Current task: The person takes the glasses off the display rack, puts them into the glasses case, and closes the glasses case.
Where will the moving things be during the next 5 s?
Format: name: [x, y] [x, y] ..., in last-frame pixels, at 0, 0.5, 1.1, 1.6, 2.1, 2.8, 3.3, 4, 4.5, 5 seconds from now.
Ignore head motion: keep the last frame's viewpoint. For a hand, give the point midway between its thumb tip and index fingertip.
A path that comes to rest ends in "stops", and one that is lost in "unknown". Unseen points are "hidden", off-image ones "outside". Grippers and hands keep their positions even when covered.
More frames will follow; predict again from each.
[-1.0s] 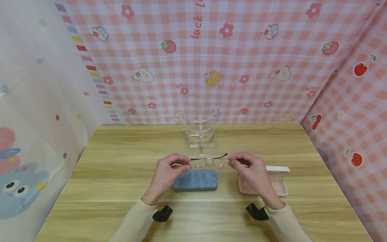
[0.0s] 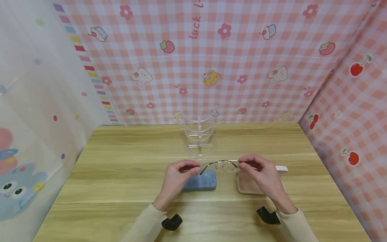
thin metal-framed glasses: [219, 164] [228, 168] [237, 173] [246, 175] [252, 177] [259, 180] stops
left hand: [199, 165] [207, 168] [217, 172] [224, 174] [230, 175] [236, 177] [239, 176] stops
right hand: [237, 160] [245, 163] [254, 168] [262, 171] [267, 172] [274, 175] [276, 175] [276, 177] stops

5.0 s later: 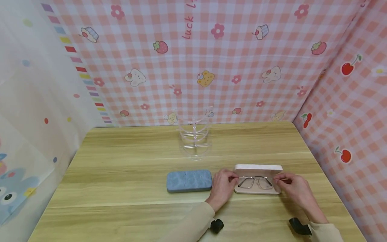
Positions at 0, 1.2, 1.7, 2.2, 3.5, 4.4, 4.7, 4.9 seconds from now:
left hand: [235, 176] [232, 171] [234, 165] [236, 165] [237, 172] [237, 176] stops
right hand: [270, 177] [283, 169] [273, 164] [270, 165] [269, 171] [268, 174] stops

